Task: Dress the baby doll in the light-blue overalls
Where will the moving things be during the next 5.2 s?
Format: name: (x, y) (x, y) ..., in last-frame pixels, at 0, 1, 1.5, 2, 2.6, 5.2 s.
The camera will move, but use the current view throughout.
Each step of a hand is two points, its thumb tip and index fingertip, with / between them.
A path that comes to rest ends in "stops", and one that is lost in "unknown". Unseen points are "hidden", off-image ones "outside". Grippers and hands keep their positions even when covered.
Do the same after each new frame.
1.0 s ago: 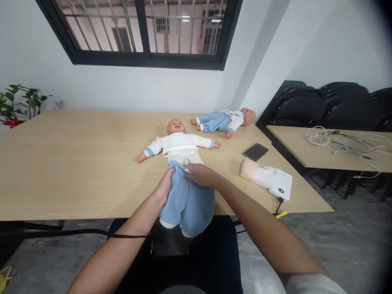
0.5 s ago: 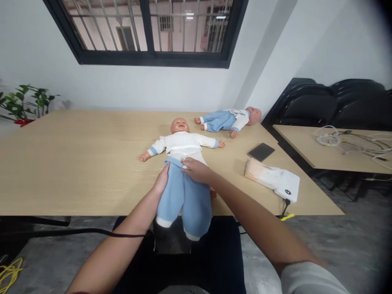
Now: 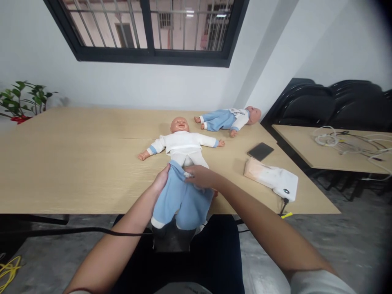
light-blue overalls: (183, 194) (191, 186) (190, 186) (189, 187) (194, 185) (188, 181)
left hand: (170, 162)/(178, 164) (179, 155)/(195, 157) unknown
right hand: (184, 179)/(186, 179) (202, 230)/(196, 224) (195, 221)/(187, 217) (187, 227)/(179, 224) (191, 213)/(186, 202) (182, 200)/(181, 200)

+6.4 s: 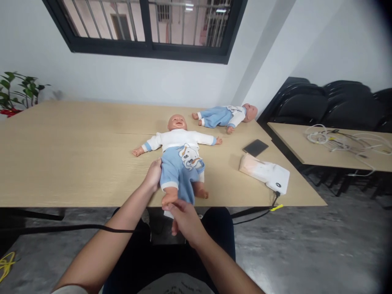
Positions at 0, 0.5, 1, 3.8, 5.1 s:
light-blue overalls: (181, 171) (181, 176) (178, 178) (165, 182) (170, 181)
left hand: (167, 158)/(168, 160) (174, 176)/(162, 163) (165, 176)/(159, 163) (160, 175)/(158, 167) (195, 151)/(192, 156)
right hand: (168, 203)/(164, 206) (186, 199)/(194, 184) (194, 180)/(195, 181) (195, 155)/(191, 159) (190, 151)/(185, 154)

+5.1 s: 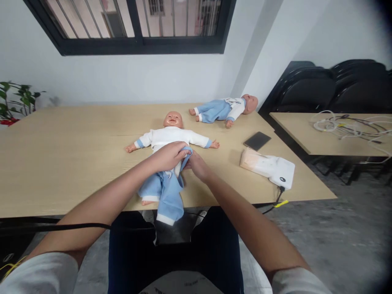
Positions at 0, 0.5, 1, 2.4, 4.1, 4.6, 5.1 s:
light-blue overalls: (165, 183) (166, 180) (171, 177) (169, 165) (172, 162) stops
left hand: (189, 150)/(188, 155) (183, 140)/(184, 143) (191, 153)/(190, 156) (180, 182)/(175, 179) (172, 163)/(175, 163) (168, 158)/(171, 157) (172, 168)/(169, 160)
right hand: (186, 149)/(181, 153) (180, 184)/(179, 182) (194, 156)/(187, 152) (186, 178)/(186, 176) (186, 181)/(189, 192) (185, 186)/(189, 196) (195, 174)/(194, 184)

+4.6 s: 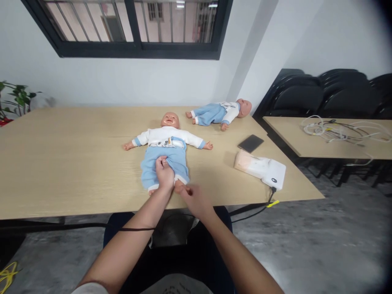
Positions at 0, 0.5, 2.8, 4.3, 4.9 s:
left hand: (164, 160)/(167, 158) (167, 169)/(165, 161) (142, 149)/(141, 150) (152, 137)/(153, 136) (150, 146)/(152, 141)
right hand: (180, 186)/(183, 197) (190, 175)/(189, 185) unknown

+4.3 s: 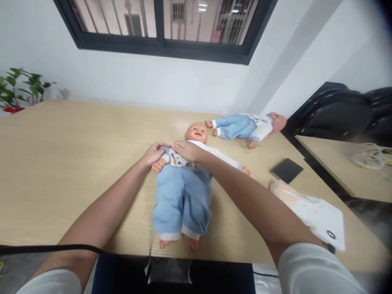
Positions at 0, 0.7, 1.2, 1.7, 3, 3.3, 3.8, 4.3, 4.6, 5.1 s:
baby doll in white top: (187, 169) (189, 171) (193, 174) (197, 176) (192, 180) (190, 180) (193, 180) (196, 184) (196, 186) (197, 191)
light-blue overalls: (184, 189) (183, 189) (191, 193) (192, 198) (190, 201) (188, 199) (190, 205) (195, 205) (191, 204) (191, 207)
left hand: (167, 150)/(167, 148) (164, 163)/(166, 155) (169, 160)/(168, 160) (169, 154)/(169, 156) (172, 150)/(172, 149) (178, 146)/(175, 146) (172, 162)/(173, 154) (208, 175)/(213, 165) (218, 175)/(219, 176) (225, 173)/(221, 174)
right hand: (175, 145)/(170, 149) (228, 165)/(228, 160) (165, 177)/(164, 176) (170, 168)/(168, 165) (167, 181)/(163, 180) (166, 191)/(161, 189) (176, 202)/(173, 185) (227, 168)/(226, 157) (218, 160)/(229, 171) (213, 158)/(211, 160)

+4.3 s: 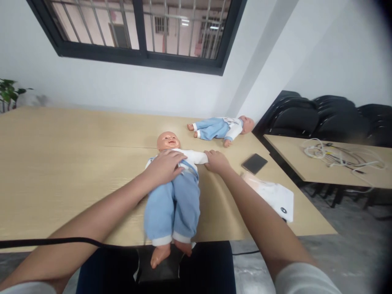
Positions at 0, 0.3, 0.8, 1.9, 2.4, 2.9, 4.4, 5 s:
left hand: (184, 168)/(189, 160) (195, 168)/(196, 170) (199, 166)/(196, 167) (196, 151)/(191, 156) (198, 153)/(192, 158) (195, 151)/(189, 156) (183, 150)/(181, 151) (197, 158)/(197, 162)
right hand: (206, 163)/(205, 154) (196, 156)/(205, 165) (190, 155)/(188, 156) (198, 164)/(200, 164) (198, 163)/(196, 165) (190, 167)/(186, 164) (192, 164)/(191, 155) (196, 174)/(190, 170)

